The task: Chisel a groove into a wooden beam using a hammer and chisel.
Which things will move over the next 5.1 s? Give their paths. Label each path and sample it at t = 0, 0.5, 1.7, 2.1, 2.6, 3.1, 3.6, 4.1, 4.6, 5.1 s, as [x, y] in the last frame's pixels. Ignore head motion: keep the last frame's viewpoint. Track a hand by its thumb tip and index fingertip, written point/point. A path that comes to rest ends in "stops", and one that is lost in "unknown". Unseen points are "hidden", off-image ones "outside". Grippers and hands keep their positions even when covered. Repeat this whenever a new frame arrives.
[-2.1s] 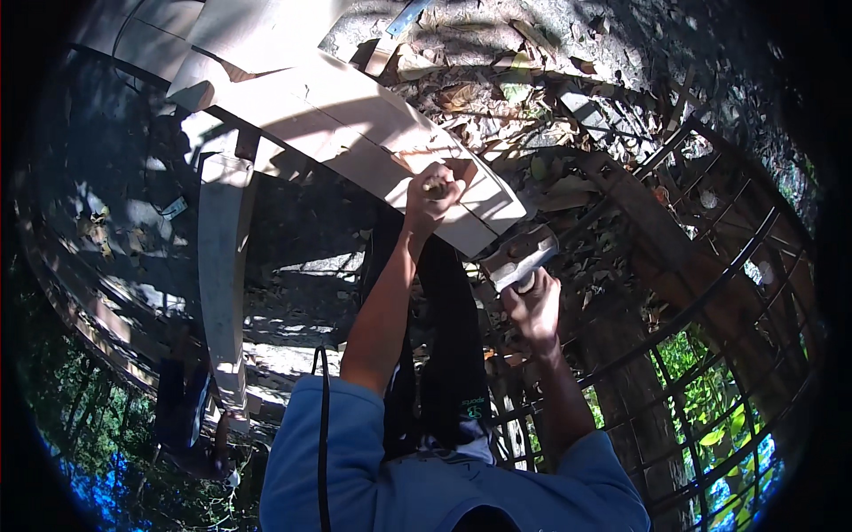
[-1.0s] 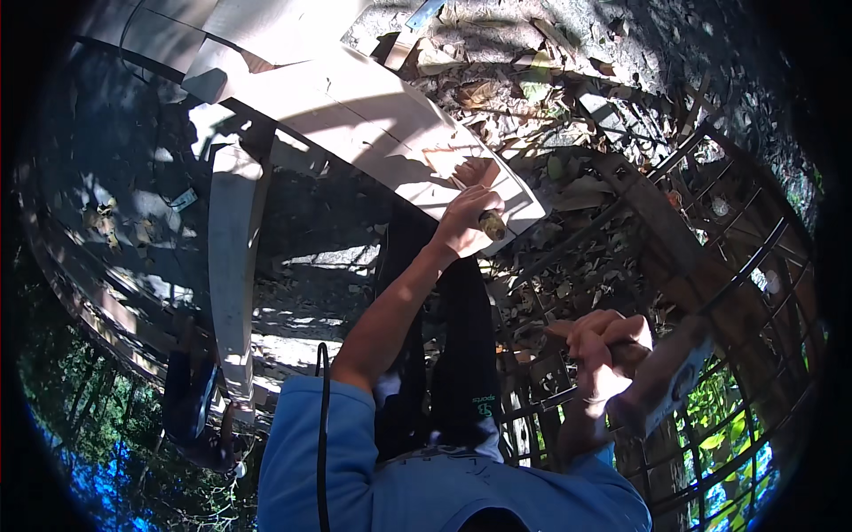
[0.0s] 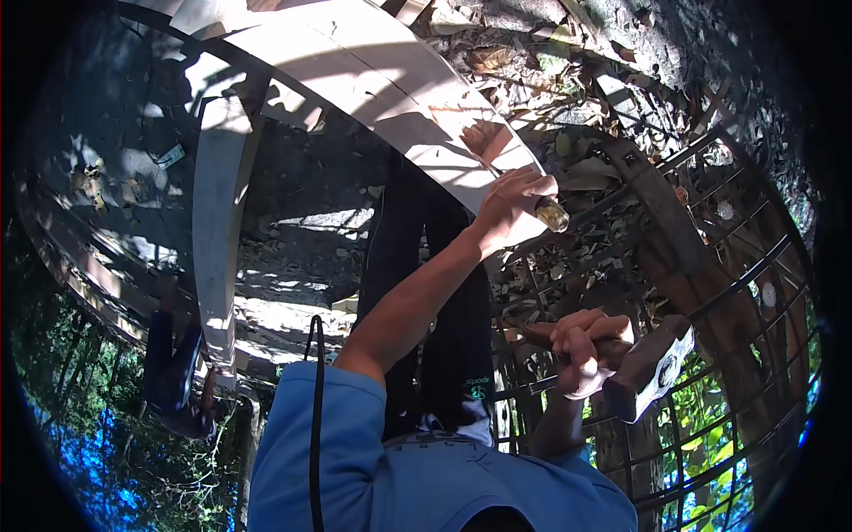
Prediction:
chisel with yellow handle: [545, 209] [547, 210] [553, 217] [551, 215] [542, 218] [536, 206] [517, 217] [500, 218] [495, 210] [491, 202]
short sledge hammer with wooden handle: [642, 364] [636, 365] [636, 361] [634, 359] [594, 277] [565, 233] [544, 242] [528, 237] [520, 232] [520, 221]
left hand: [545, 211]/[546, 199] [553, 210]/[550, 197] [558, 221]/[552, 203] [555, 218]/[551, 199] [537, 224]/[550, 197] [534, 221]/[538, 195] [525, 226]/[526, 202] [521, 236]/[512, 206] [513, 225]/[506, 202] [509, 214]/[503, 196]
right hand: [576, 333]/[589, 338] [572, 333]/[586, 339] [568, 334]/[582, 339] [566, 331]/[579, 339] [555, 281]/[560, 282] [538, 257]/[545, 247] [526, 275]/[534, 269] [518, 262]/[530, 255] [507, 260]/[515, 251] [512, 251]/[525, 240]

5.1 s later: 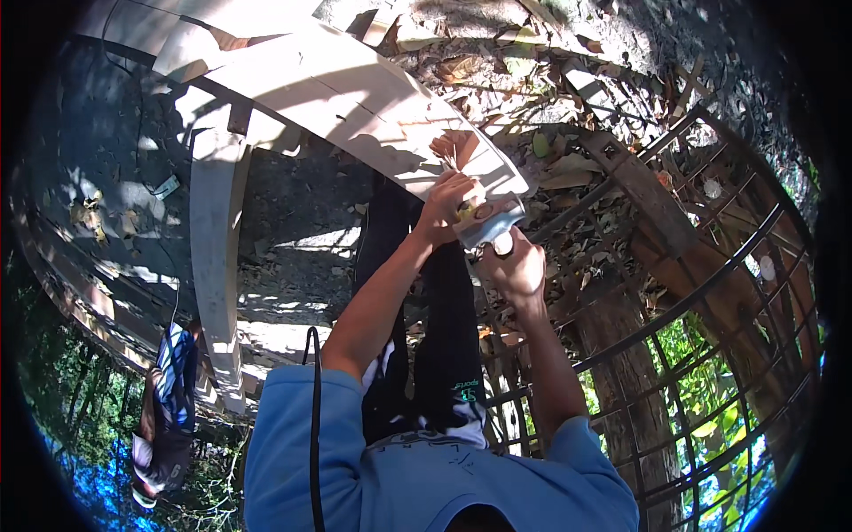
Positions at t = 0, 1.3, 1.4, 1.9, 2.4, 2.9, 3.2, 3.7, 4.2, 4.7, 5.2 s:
chisel with yellow handle: [463, 207] [524, 213] [519, 223] [526, 223] [520, 214] [510, 218] [497, 220] [479, 211] [471, 208] [461, 193] [520, 226]
short sledge hammer with wooden handle: [490, 222] [558, 262] [554, 262] [562, 259] [574, 262] [586, 286] [587, 274] [602, 359] [589, 410] [485, 214] [564, 257]
left hand: [482, 217]/[475, 200] [523, 226]/[528, 192] [521, 230]/[527, 199] [521, 226]/[527, 203] [514, 216]/[518, 200] [503, 209]/[513, 197] [502, 222]/[504, 196] [491, 216]/[490, 189] [480, 216]/[479, 188] [478, 205]/[477, 175] [511, 221]/[517, 202]
right hand: [485, 252]/[497, 240] [524, 272]/[530, 272] [522, 276]/[526, 276] [530, 275]/[533, 276] [538, 277]/[543, 284] [528, 273]/[534, 276] [538, 285]/[545, 288] [522, 326]/[529, 322] [493, 305]/[506, 299] [483, 244]/[490, 229] [529, 273]/[531, 281]

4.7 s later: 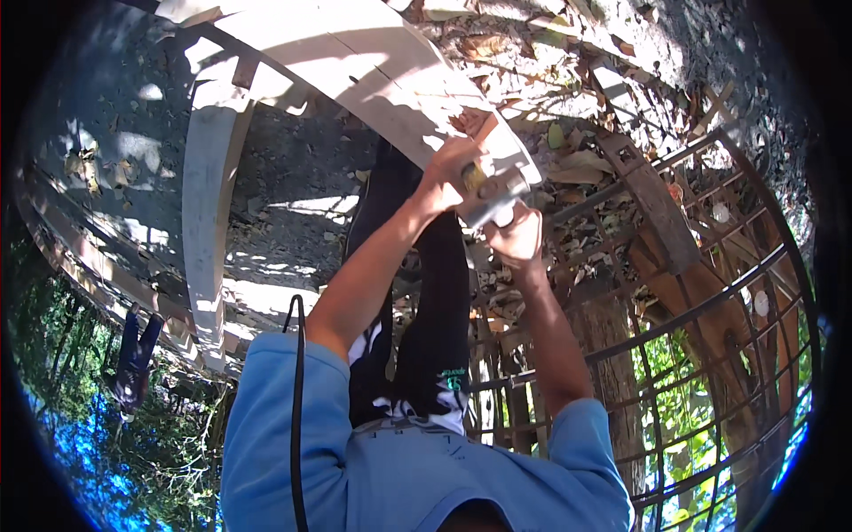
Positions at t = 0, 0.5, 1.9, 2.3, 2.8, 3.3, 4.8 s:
chisel with yellow handle: [471, 174] [529, 218] [497, 198] [473, 184] [527, 134] [525, 207] [501, 180]
short sledge hammer with wooden handle: [494, 199] [570, 257] [643, 370] [602, 282] [555, 219] [579, 247] [534, 206]
left hand: [488, 189]/[491, 158] [520, 211]/[529, 192] [499, 205]/[506, 176] [485, 188]/[492, 161] [519, 158]/[515, 117] [517, 195]/[523, 186] [505, 191]/[511, 163]
right hand: [488, 230]/[497, 215] [531, 268]/[532, 277] [554, 311]/[557, 313] [523, 268]/[532, 270] [522, 239]/[528, 240] [539, 260]/[543, 266] [504, 248]/[515, 243]

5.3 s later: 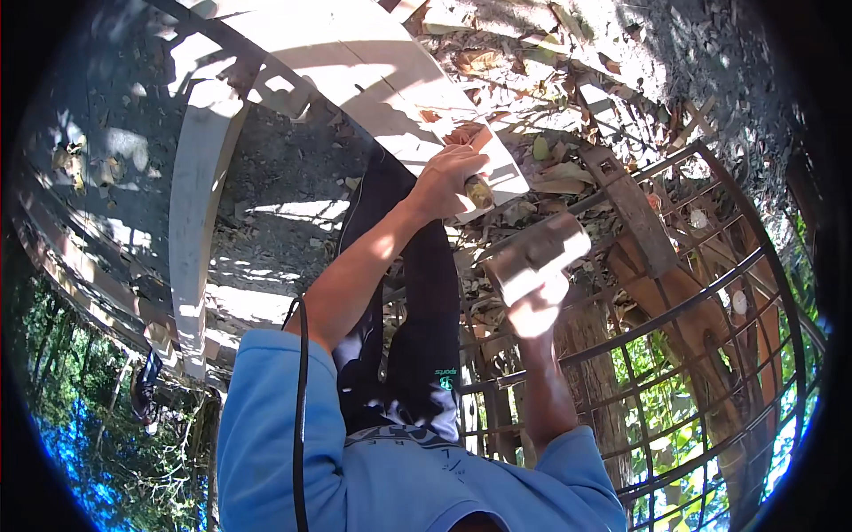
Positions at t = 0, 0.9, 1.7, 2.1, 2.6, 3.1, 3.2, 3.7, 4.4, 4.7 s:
chisel with yellow handle: [475, 189] [473, 166] [518, 228] [510, 215] [487, 200] [478, 189] [453, 172] [460, 162] [511, 206] [509, 200]
short sledge hammer with wooden handle: [537, 259] [498, 201] [566, 243] [561, 243] [585, 296] [601, 370] [474, 188] [485, 173] [567, 245] [565, 245]
left hand: [480, 186]/[478, 172] [475, 168]/[482, 151] [506, 216]/[518, 204] [499, 203]/[506, 191] [491, 199]/[490, 178] [479, 188]/[475, 173] [472, 176]/[469, 165] [475, 165]/[479, 148] [498, 198]/[509, 189] [497, 195]/[506, 181]
right hand: [498, 278]/[505, 275] [487, 224]/[494, 217] [531, 257]/[529, 266] [523, 258]/[524, 266] [515, 279]/[530, 270] [512, 268]/[514, 273] [471, 222]/[481, 219] [476, 208]/[484, 204] [529, 256]/[532, 262] [523, 256]/[525, 259]

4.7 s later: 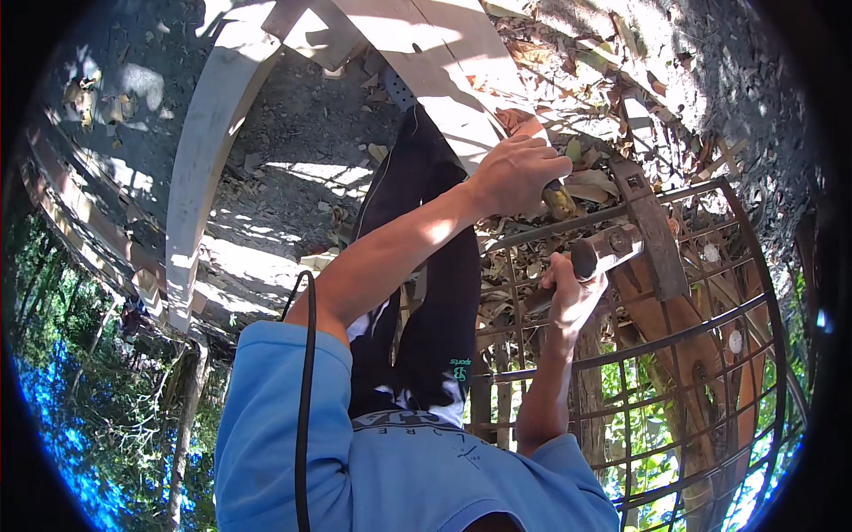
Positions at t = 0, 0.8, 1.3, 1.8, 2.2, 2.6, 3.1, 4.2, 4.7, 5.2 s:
chisel with yellow handle: [554, 196] [528, 175] [507, 164] [542, 122] [527, 221] [543, 191] [529, 165] [541, 197] [540, 181] [522, 163]
short sledge hammer with wooden handle: [602, 253] [642, 399] [530, 208] [539, 193] [575, 248] [583, 247] [553, 198] [617, 299] [623, 295] [557, 204]
left hand: [542, 189]/[555, 176] [530, 172]/[537, 156] [502, 167]/[515, 147] [540, 126]/[546, 108] [517, 200]/[538, 190] [535, 189]/[547, 170] [527, 167]/[537, 149] [527, 182]/[549, 170] [528, 181]/[551, 152] [515, 167]/[529, 140]
right hand: [558, 256]/[559, 259] [563, 288]/[568, 289] [524, 229]/[536, 220] [522, 214]/[533, 210] [544, 251]/[544, 260] [548, 252]/[553, 263] [532, 227]/[539, 232] [555, 278]/[564, 285] [560, 278]/[566, 288] [532, 241]/[543, 229]

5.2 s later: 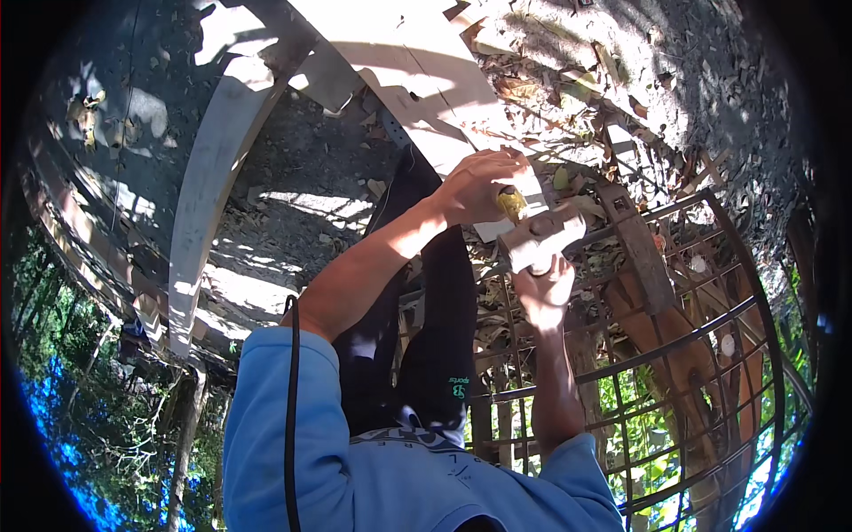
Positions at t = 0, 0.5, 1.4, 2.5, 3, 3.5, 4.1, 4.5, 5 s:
chisel with yellow handle: [510, 201] [494, 197] [524, 224] [513, 211] stops
short sledge hammer with wooden handle: [542, 237] [563, 278] [587, 267] [574, 258] [590, 268] stops
left hand: [505, 204]/[516, 181] [500, 198]/[505, 178] [517, 216]/[534, 206] [505, 210]/[518, 192] [510, 212]/[525, 190] [517, 215]/[527, 196] [511, 209]/[528, 188] stops
right hand: [520, 271]/[530, 260] [513, 276]/[527, 283] [546, 274]/[546, 281] [522, 267]/[532, 270] [532, 274]/[543, 271] stops

